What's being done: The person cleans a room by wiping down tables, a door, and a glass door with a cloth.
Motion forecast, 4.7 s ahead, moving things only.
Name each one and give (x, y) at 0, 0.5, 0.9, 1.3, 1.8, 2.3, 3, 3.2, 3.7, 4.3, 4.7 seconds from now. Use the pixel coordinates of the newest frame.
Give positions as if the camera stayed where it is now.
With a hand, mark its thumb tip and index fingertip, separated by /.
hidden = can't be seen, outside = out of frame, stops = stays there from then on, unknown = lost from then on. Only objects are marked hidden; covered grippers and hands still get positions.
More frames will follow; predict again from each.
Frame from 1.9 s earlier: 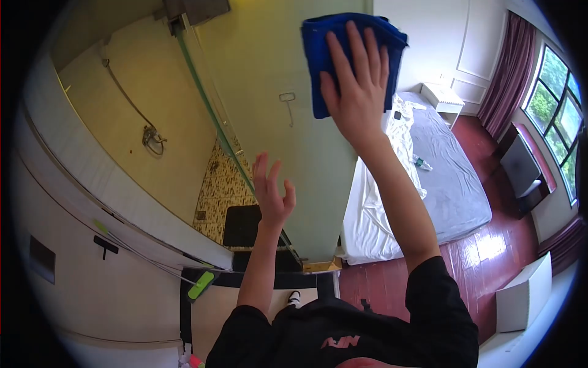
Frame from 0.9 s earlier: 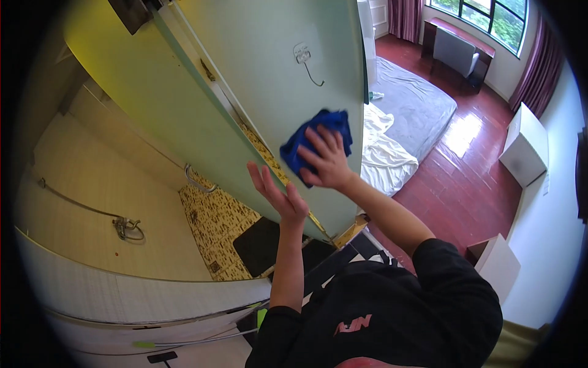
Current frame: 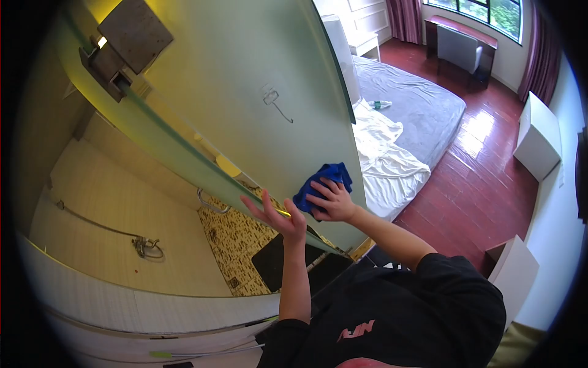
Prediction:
blue cleaning cloth: (322, 188) (342, 185) (352, 161) (351, 163) (351, 177) (278, 155) (299, 165) (326, 171) (328, 177) (292, 178) (318, 190)
left hand: (287, 199)/(261, 189) (284, 197)/(256, 192) (295, 192)/(257, 190) (299, 198)/(256, 191) (283, 222)/(250, 201) (275, 221)/(258, 198) (282, 214)/(254, 199) (282, 212)/(251, 201) (284, 207)/(250, 201) (288, 224)/(252, 203) (285, 225)/(255, 201)
right hand: (314, 205)/(306, 189) (337, 204)/(327, 195) (351, 173)/(355, 151) (349, 171)/(356, 149) (343, 184)/(360, 165) (270, 184)/(265, 155) (282, 194)/(278, 171) (306, 195)/(306, 173) (314, 200)/(306, 187) (283, 205)/(268, 195) (303, 209)/(301, 190)

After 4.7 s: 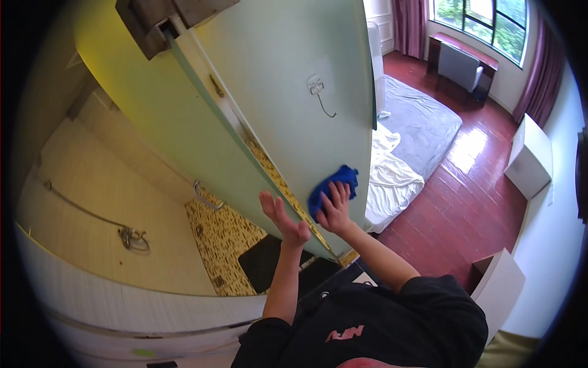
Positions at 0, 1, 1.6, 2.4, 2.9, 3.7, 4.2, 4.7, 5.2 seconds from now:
blue cleaning cloth: (333, 190) (333, 164) (349, 175) (340, 168) (342, 227) (307, 178) (204, 106) (204, 103) (175, 79)
left hand: (304, 222)/(274, 196) (295, 219)/(284, 197) (301, 212)/(275, 199) (311, 205)/(271, 201) (320, 210)/(278, 200) (248, 214)/(236, 197) (241, 189)/(233, 175) (244, 192)/(238, 185) (201, 170)/(189, 162)
right hand: (315, 208)/(316, 189) (318, 174)/(339, 148) (328, 189)/(347, 166) (322, 193)/(325, 170) (351, 210)/(353, 207) (296, 200)/(311, 169) (208, 146)/(183, 123) (208, 148)/(183, 125) (196, 127)/(167, 104)

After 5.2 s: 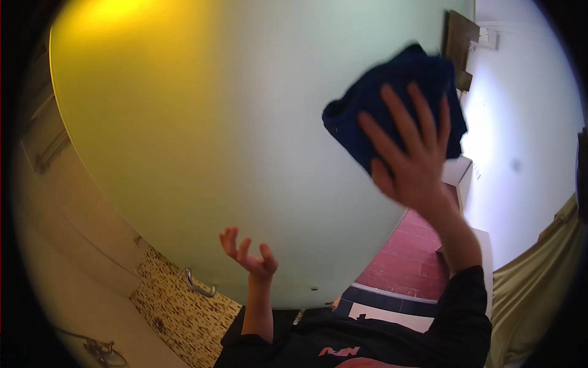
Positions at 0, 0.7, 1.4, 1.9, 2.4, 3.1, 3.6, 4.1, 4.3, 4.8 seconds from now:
blue cleaning cloth: (399, 110) (252, 208) (217, 180) (154, 189) (143, 212) (212, 253) (315, 240) (372, 253) (363, 265) (268, 244)
left hand: (263, 246)/(249, 239) (204, 233)/(186, 217) (166, 234)/(147, 216) (144, 244)/(131, 227) (133, 258)/(124, 239) (152, 254)/(137, 242) (187, 238)/(165, 223) (188, 245)/(168, 226) (189, 245)/(168, 226) (167, 254)/(158, 230)
right hand: (367, 171)/(347, 137) (264, 225)/(224, 211) (219, 214)/(193, 200) (156, 215)/(137, 200) (145, 225)/(129, 213) (216, 266)/(198, 256) (298, 248)/(301, 237) (360, 254)/(380, 249) (355, 267)/(372, 265) (248, 256)/(248, 246)

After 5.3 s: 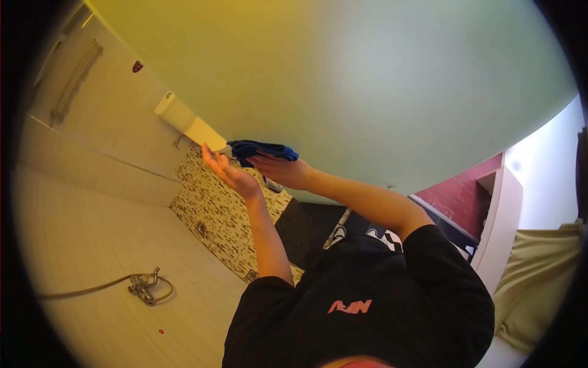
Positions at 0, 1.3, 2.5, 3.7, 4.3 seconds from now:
blue cleaning cloth: (261, 152) (343, 180) (285, 152) (304, 160) (343, 163)
left hand: (221, 157)/(204, 143) (267, 158)/(252, 146) (309, 159)/(276, 152) (326, 165)/(301, 158) (364, 165)/(332, 163)
right hand: (271, 170)/(255, 162) (356, 177)/(355, 173) (496, 158)/(494, 147) (373, 158)/(358, 155) (466, 158)/(459, 155)

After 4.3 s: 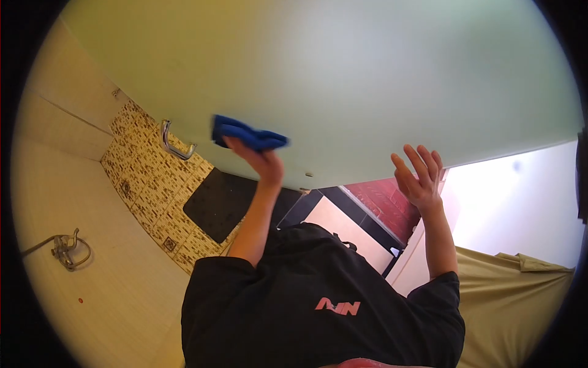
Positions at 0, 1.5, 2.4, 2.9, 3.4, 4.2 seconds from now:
blue cleaning cloth: (248, 135) (189, 136) (281, 168) (352, 180) (422, 226) (437, 236)
left hand: (272, 142)/(235, 132) (196, 139)/(179, 135) (278, 164)/(262, 158) (344, 174)/(349, 172) (416, 224)/(418, 219) (430, 227)/(434, 224)
right hand: (402, 162)/(394, 156) (272, 175)/(261, 156) (365, 177)/(364, 165) (411, 214)/(416, 208) (405, 257)/(404, 254) (442, 247)/(439, 240)

